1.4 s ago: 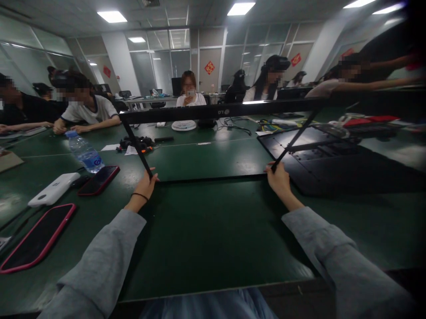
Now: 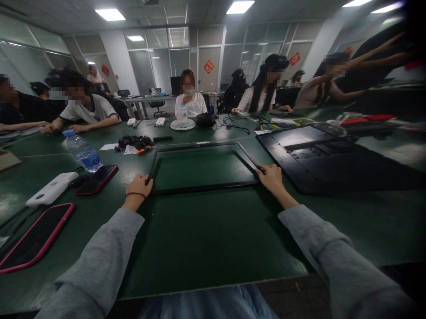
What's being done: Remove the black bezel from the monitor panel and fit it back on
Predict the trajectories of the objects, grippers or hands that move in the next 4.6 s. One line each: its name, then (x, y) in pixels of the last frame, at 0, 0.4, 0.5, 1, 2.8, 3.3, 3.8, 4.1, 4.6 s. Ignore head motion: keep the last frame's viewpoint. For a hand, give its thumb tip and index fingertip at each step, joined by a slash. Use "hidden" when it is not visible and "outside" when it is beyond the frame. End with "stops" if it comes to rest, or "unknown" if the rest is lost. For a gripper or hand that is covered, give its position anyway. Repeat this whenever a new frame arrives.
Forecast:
black rectangular monitor bezel: (203, 166) (203, 165) (203, 168) (203, 166) (204, 168) (204, 162) (208, 142) (214, 145) (210, 163)
black monitor panel: (323, 155) (323, 155) (323, 155) (323, 155) (323, 155) (290, 159) (259, 163) (211, 166) (206, 165)
left hand: (152, 180)/(149, 178) (152, 180)/(150, 178) (152, 180)/(150, 179) (152, 179)/(150, 178) (175, 195)/(171, 187) (171, 186)/(166, 185) (165, 178)/(161, 177) (167, 181)/(161, 178) (171, 188)/(164, 184)
right hand: (258, 169)/(258, 167) (257, 169)/(258, 166) (257, 170)/(258, 167) (257, 170)/(258, 167) (328, 173)/(368, 169) unknown

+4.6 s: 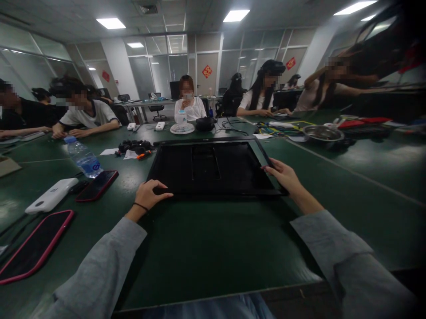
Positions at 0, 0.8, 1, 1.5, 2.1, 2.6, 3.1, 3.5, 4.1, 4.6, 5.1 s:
black rectangular monitor bezel: (210, 167) (206, 168) (206, 168) (206, 169) (206, 169) (206, 169) (202, 169) stops
left hand: (172, 193)/(164, 189) (156, 181)/(151, 174) (151, 181)/(149, 177) (152, 182)/(149, 178) (152, 182)/(149, 178) (153, 182)/(150, 179) (150, 182)/(143, 177) (158, 179)/(147, 165) (171, 186)/(164, 169) (170, 187)/(169, 174) (170, 188)/(171, 178)
right hand: (265, 166)/(266, 158) (259, 170)/(259, 160) (260, 171)/(258, 161) (261, 170)/(259, 162) (260, 171)/(262, 161) (261, 170)/(263, 161) (255, 168)/(255, 160) (248, 164)/(257, 149) (233, 175)/(237, 156) (233, 176)/(231, 161) (233, 176)/(229, 165)

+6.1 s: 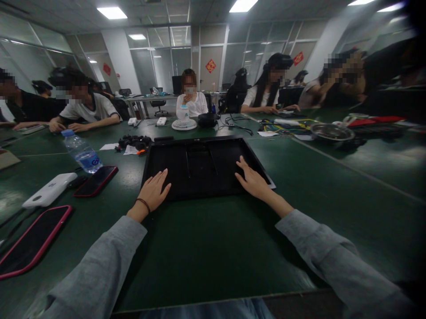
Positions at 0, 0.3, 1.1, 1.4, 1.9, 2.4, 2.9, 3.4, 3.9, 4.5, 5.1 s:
black rectangular monitor bezel: (203, 167) (203, 167) (203, 166) (203, 166) (203, 166) (201, 167) (199, 168) (218, 162) (309, 158) (312, 132) (209, 161)
black monitor panel: (203, 167) (203, 167) (203, 167) (203, 167) (203, 167) (201, 167) (199, 168) (218, 162) (308, 158) (321, 158) (321, 158)
left hand: (170, 185)/(168, 170) (169, 184)/(163, 165) (170, 184)/(169, 170) (170, 185)/(172, 176) (150, 176)/(143, 173) (148, 176)/(147, 178) (143, 176)/(141, 176) (143, 175)/(143, 175) (142, 175)/(143, 175) (142, 176)/(144, 175) (145, 169)/(147, 167)
right hand: (236, 174)/(238, 157) (237, 174)/(236, 159) (237, 173)/(247, 153) (236, 174)/(234, 163) (263, 163)/(270, 155) (257, 166)/(256, 163) (250, 170)/(252, 160) (266, 169)/(269, 159) (336, 181)/(369, 180) (327, 161)/(366, 144) (281, 159)/(289, 147)

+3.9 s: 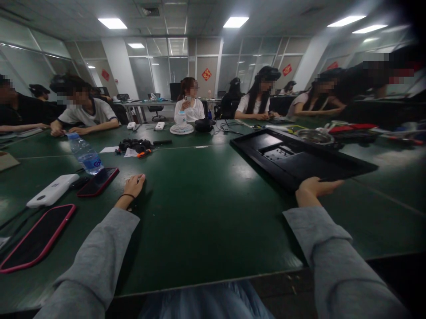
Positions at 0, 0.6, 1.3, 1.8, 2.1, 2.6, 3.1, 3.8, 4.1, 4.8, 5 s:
black rectangular monitor bezel: (293, 159) (293, 137) (205, 163) (200, 172) (204, 170) (199, 176) (200, 179) (200, 176) (200, 171) (200, 177) (199, 178)
black monitor panel: (293, 159) (302, 159) stops
left hand: (143, 176)/(143, 176) (143, 176)/(143, 176) (146, 169)/(147, 168) (139, 166)/(159, 172) (156, 175)/(154, 175) (150, 182)/(148, 178) (150, 183)/(146, 180) (150, 181)/(148, 180) (149, 179)/(147, 176) (150, 181)/(148, 179) (150, 181)/(148, 179)
right hand: (315, 179)/(342, 178) (305, 162)/(333, 147) (268, 160)/(275, 150) (261, 163)/(263, 156) (257, 171)/(257, 163) (252, 175)/(249, 169) (251, 180)/(253, 175) (252, 176)/(251, 172) (254, 173)/(253, 167) (252, 176)/(251, 172) (252, 176)/(251, 172)

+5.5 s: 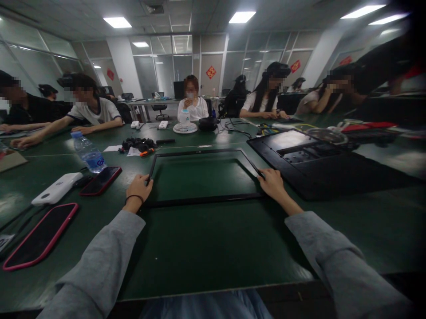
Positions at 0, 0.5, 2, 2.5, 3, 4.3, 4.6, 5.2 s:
black rectangular monitor bezel: (202, 175) (203, 178) (202, 152) (199, 141) (208, 148) (205, 167) stops
black monitor panel: (315, 160) (315, 160) hidden (246, 169) (206, 168) stops
left hand: (152, 180)/(150, 177) (153, 182)/(156, 180) (164, 183)/(160, 182) (160, 178)/(155, 177) (161, 182)/(156, 178) (157, 180)/(150, 172) (152, 180)/(150, 176) (155, 180)/(151, 178)

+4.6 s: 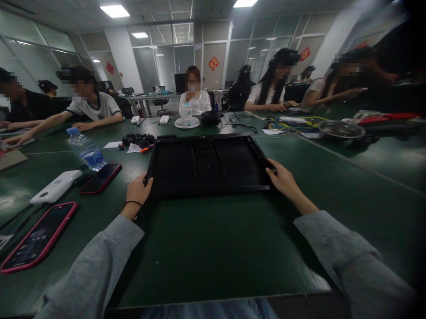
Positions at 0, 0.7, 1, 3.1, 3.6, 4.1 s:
black rectangular monitor bezel: (209, 164) (208, 165) (209, 166) (325, 128) (238, 137) (218, 149)
left hand: (152, 178)/(150, 173) (155, 178)/(151, 175) (155, 178)/(151, 174) (146, 174)/(146, 173) (148, 171)/(138, 162) (158, 175)/(154, 169)
right hand: (267, 169)/(266, 159) (268, 169)/(267, 158) (267, 170)/(268, 159) (343, 159)/(390, 140) (300, 156)/(322, 141) (280, 160)/(289, 149)

